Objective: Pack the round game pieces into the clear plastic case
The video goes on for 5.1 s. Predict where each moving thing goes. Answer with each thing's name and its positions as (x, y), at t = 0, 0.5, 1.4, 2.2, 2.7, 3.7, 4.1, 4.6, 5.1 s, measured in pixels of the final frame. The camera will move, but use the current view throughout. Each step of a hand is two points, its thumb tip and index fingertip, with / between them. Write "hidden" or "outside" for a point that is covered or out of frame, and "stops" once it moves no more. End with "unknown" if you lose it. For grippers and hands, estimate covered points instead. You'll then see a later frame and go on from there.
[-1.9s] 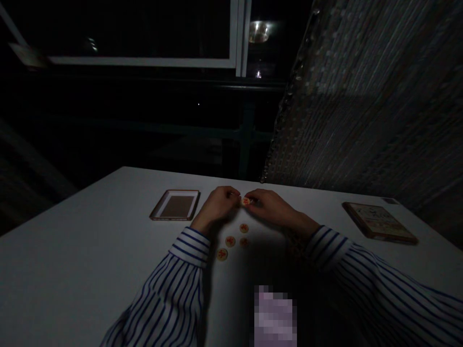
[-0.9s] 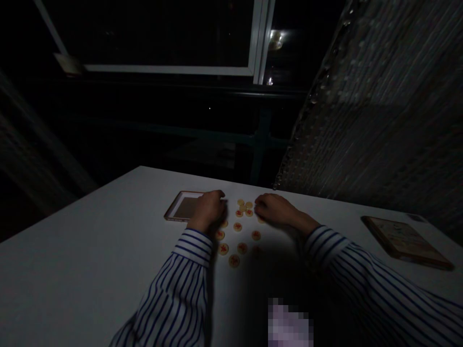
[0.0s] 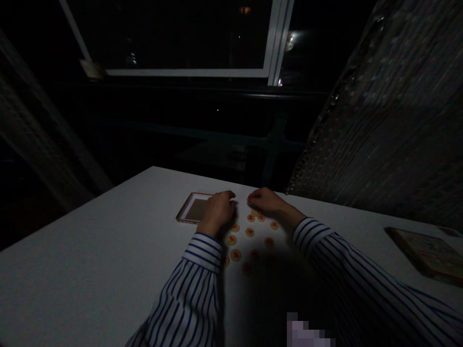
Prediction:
round wooden piece with red character: (250, 203) (248, 198) (242, 218) (244, 220) hidden hidden hidden hidden hidden
round wooden piece with black character: (260, 210) (260, 210) (260, 210) (261, 209) (260, 201) (260, 199) (261, 197) (276, 200) (303, 221)
left hand: (233, 202)/(235, 196) (247, 201)/(244, 193) (243, 220)/(240, 219) (246, 223)/(244, 219) (248, 207)/(249, 201) (259, 198)/(260, 198) (260, 196)/(259, 196) (276, 199)/(274, 198) (304, 218)/(303, 220)
right hand: (250, 202)/(249, 205) (250, 196)/(244, 199) (263, 202)/(259, 202) (263, 211)/(258, 209) (262, 200)/(259, 204) (262, 195)/(261, 200) (271, 196)/(267, 200) (292, 212)/(285, 214) (326, 221)/(315, 222)

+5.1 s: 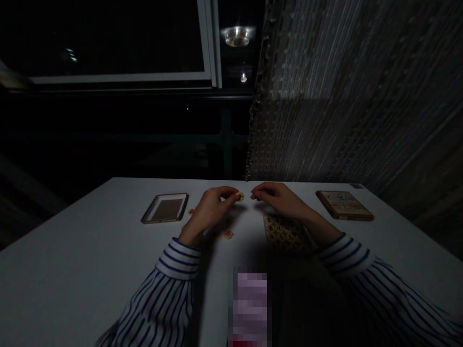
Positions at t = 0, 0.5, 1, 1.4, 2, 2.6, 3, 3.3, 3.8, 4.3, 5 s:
round wooden piece with black character: (240, 197) (259, 213) (264, 222) (264, 224) (264, 226) (261, 223) (263, 225) (264, 227) (262, 224) stops
left hand: (239, 194)/(242, 196) (257, 214)/(258, 210) (263, 223)/(264, 219) (263, 224)/(262, 221) (262, 225)/(260, 223) (259, 222)/(256, 222) (260, 224)/(257, 221) (259, 225)/(261, 223) stops
right hand: (256, 193)/(251, 195) (269, 209)/(263, 208) (266, 224)/(261, 220) (266, 225)/(260, 222) (266, 225)/(259, 222) (265, 226)/(262, 220) (265, 226)/(262, 222) (267, 225)/(260, 223) (265, 227)/(259, 221) stops

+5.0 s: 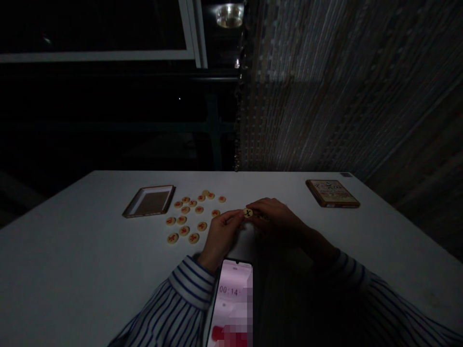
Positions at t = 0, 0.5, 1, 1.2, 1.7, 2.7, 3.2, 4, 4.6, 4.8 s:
round wooden piece with black character: (247, 212) (258, 203) (271, 197) (273, 200) (276, 207) hidden hidden hidden hidden hidden
left hand: (244, 214)/(247, 211) (252, 222)/(251, 215) (253, 230)/(254, 220) stops
right hand: (250, 219)/(246, 209) (261, 210)/(256, 200) (274, 200)/(270, 194) (275, 202)/(273, 197) (275, 209)/(277, 210) (276, 212)/(278, 214) (278, 213)/(277, 215) (271, 210)/(271, 210) (268, 212)/(269, 212) (272, 209)/(271, 208)

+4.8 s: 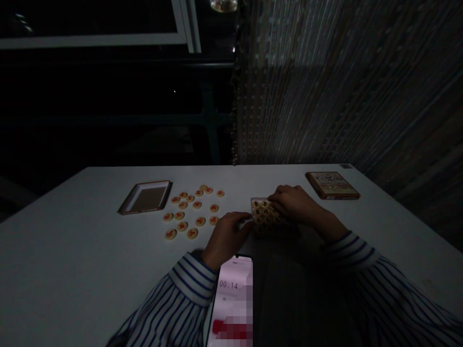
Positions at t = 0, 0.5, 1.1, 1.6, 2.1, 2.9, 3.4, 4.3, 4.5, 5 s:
round wooden piece with black character: (203, 187) (203, 187) (203, 187) (203, 187) (203, 187) (203, 187) (203, 187) (193, 185) (188, 186) (185, 189)
left hand: (251, 223)/(253, 216) (251, 223)/(253, 216) (249, 221)/(251, 215) (228, 208)/(230, 201) (182, 197)/(183, 189) (184, 199)/(185, 192) (183, 199)/(186, 193) (182, 198)/(184, 189) (179, 196)/(181, 187) (179, 194)/(184, 188)
right hand: (272, 203)/(270, 202) (276, 203)/(276, 204) (274, 194)/(276, 195) (275, 186)/(269, 182) (245, 172)/(242, 172) (203, 182)/(202, 178) (205, 188)/(204, 189) (194, 185)/(194, 187) (188, 186)/(191, 190) (184, 187)/(189, 191)

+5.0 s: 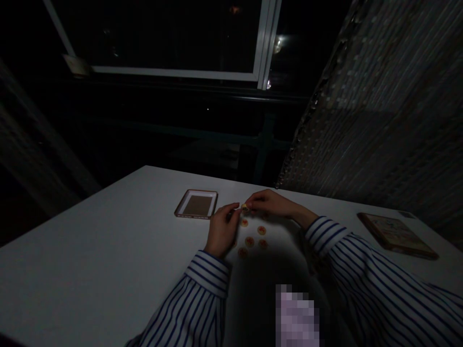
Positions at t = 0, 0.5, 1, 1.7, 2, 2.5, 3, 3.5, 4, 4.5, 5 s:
round wooden piece with black character: (244, 206) (248, 210) (250, 209) (261, 214) (269, 220) (293, 231) (320, 241) (327, 253) (328, 254) (330, 259) (331, 257)
left hand: (238, 210)/(240, 204) (245, 211)/(246, 208) (247, 212)/(246, 207) (259, 218)/(259, 213) (267, 223)/(264, 217) (295, 235)/(287, 227) (322, 243)/(314, 235) (327, 254)/(325, 249) (329, 257)/(324, 251) (330, 256)/(327, 252) (331, 260)/(327, 256)
right hand: (248, 205)/(246, 209) (250, 205)/(248, 210) (255, 203)/(253, 208) (282, 207)/(277, 210) (300, 212)/(292, 214) (331, 225)/(320, 229) (345, 245)/(334, 245) (341, 262)/(328, 250) (343, 265)/(329, 254) (342, 263)/(331, 255) (343, 266)/(335, 260)

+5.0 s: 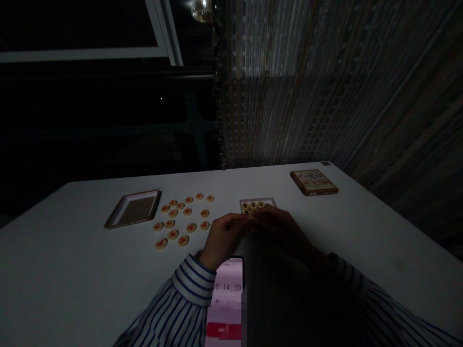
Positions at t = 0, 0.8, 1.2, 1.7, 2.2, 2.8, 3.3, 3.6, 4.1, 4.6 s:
round wooden piece with black character: (250, 218) (248, 219) (249, 219) (251, 220) (251, 220) (248, 219) (249, 215) (259, 211) (270, 199) (271, 197)
left hand: (248, 221)/(249, 218) (248, 219)/(246, 218) (246, 218)/(247, 221) (247, 221)/(249, 220) (248, 221)/(249, 221) (247, 220)/(248, 220) (246, 217)/(248, 217) (245, 222)/(245, 218) (248, 232)/(251, 222) (247, 233)/(251, 222)
right hand: (255, 222)/(252, 219) (253, 223)/(248, 219) (254, 222)/(249, 217) (254, 222)/(250, 215) (255, 222)/(249, 217) (250, 229)/(246, 222) (253, 227)/(249, 218) (261, 219)/(258, 207) (274, 205)/(272, 195) (273, 199)/(271, 193)

